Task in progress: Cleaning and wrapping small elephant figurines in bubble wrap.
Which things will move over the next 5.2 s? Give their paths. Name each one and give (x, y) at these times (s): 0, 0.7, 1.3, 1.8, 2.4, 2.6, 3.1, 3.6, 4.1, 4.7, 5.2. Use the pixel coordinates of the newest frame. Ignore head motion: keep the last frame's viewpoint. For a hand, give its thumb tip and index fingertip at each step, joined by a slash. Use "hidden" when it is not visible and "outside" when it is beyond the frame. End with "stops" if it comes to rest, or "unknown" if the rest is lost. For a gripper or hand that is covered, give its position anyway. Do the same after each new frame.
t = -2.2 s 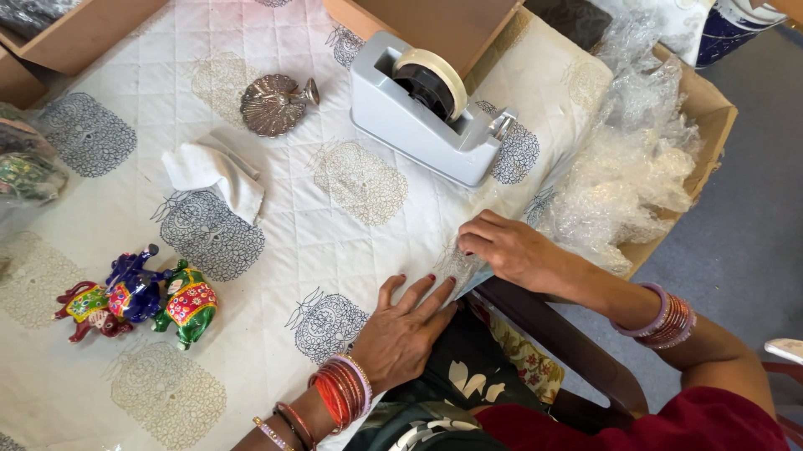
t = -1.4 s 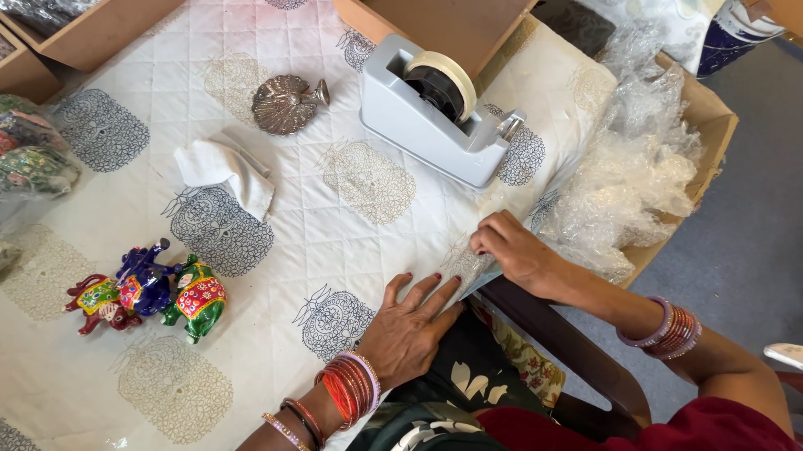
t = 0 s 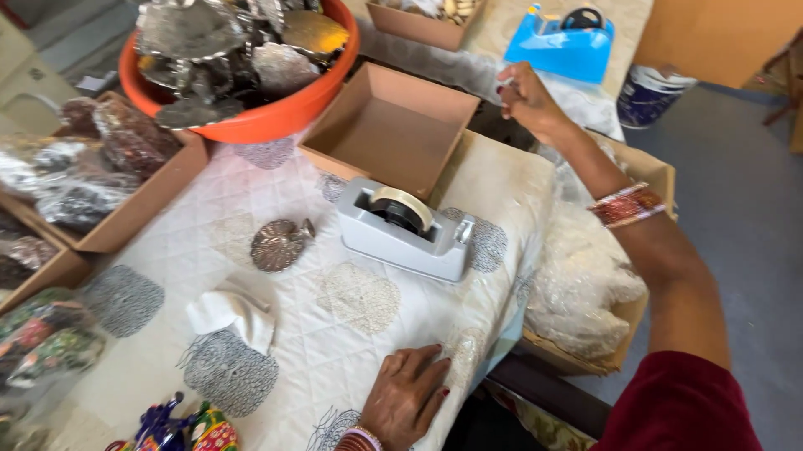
left hand: (444, 391)/(446, 362) (445, 389)/(445, 357) (458, 408)/(458, 355) (460, 418)/(474, 359) (476, 388)/(486, 362) (485, 382)/(492, 361) (484, 406)/(495, 367) (484, 404)/(492, 368) (481, 393)/(482, 372) outside/(349, 437) outside/(278, 449)
right hand: (499, 98)/(497, 83) (534, 380)/(520, 366) (519, 381)/(505, 371) (458, 367)/(453, 353) (485, 352)/(475, 310) (487, 344)/(479, 301) (493, 328)/(486, 285) (501, 314)/(496, 270) (529, 426)/(508, 405) outside (264, 411)/(258, 406)

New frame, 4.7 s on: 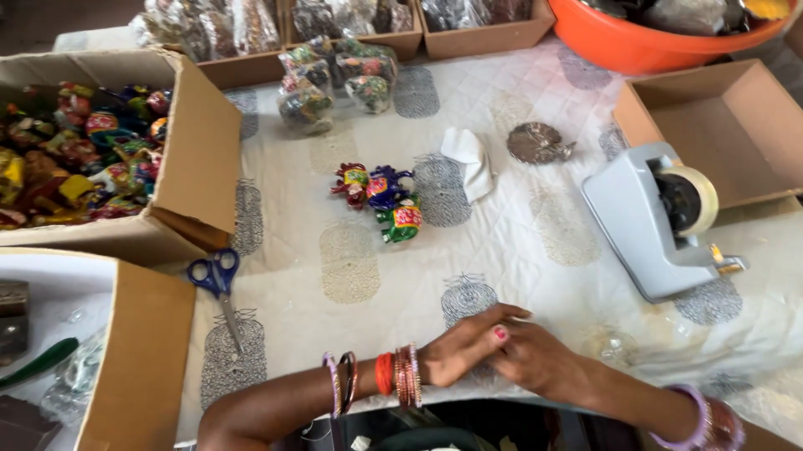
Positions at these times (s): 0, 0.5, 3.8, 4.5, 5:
white cloth: (468, 160) (468, 160) (365, 199) stops
red and yellow elephant figurine: hidden (460, 323) hidden hidden (521, 369)
left hand: (507, 354)/(526, 321) (443, 324)/(457, 280) unknown
right hand: (487, 361)/(477, 353) (466, 250)/(463, 244) (392, 209)/(376, 194) (388, 207)/(374, 194) (395, 205)/(379, 192)

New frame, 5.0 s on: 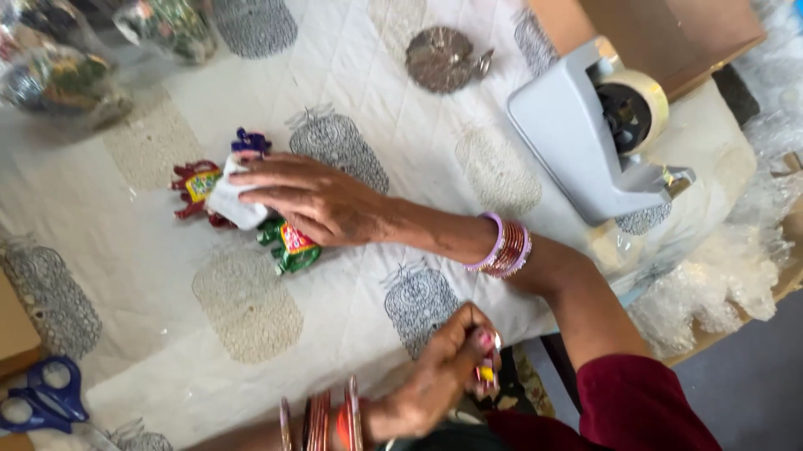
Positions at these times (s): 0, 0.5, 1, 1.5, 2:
white cloth: (235, 197) (415, 260) hidden hidden hidden
red and yellow elephant figurine: (486, 365) (489, 412) (465, 378) (413, 294) (429, 297)
left hand: (486, 336)/(489, 345) (500, 400)/(496, 406) (499, 298)/(507, 294) (420, 268)/(422, 257) (425, 271)/(433, 283)
right hand: (274, 209)/(242, 203) (353, 194)/(389, 212) (440, 392)/(438, 376) (428, 306)/(416, 301) (364, 181)/(342, 152)

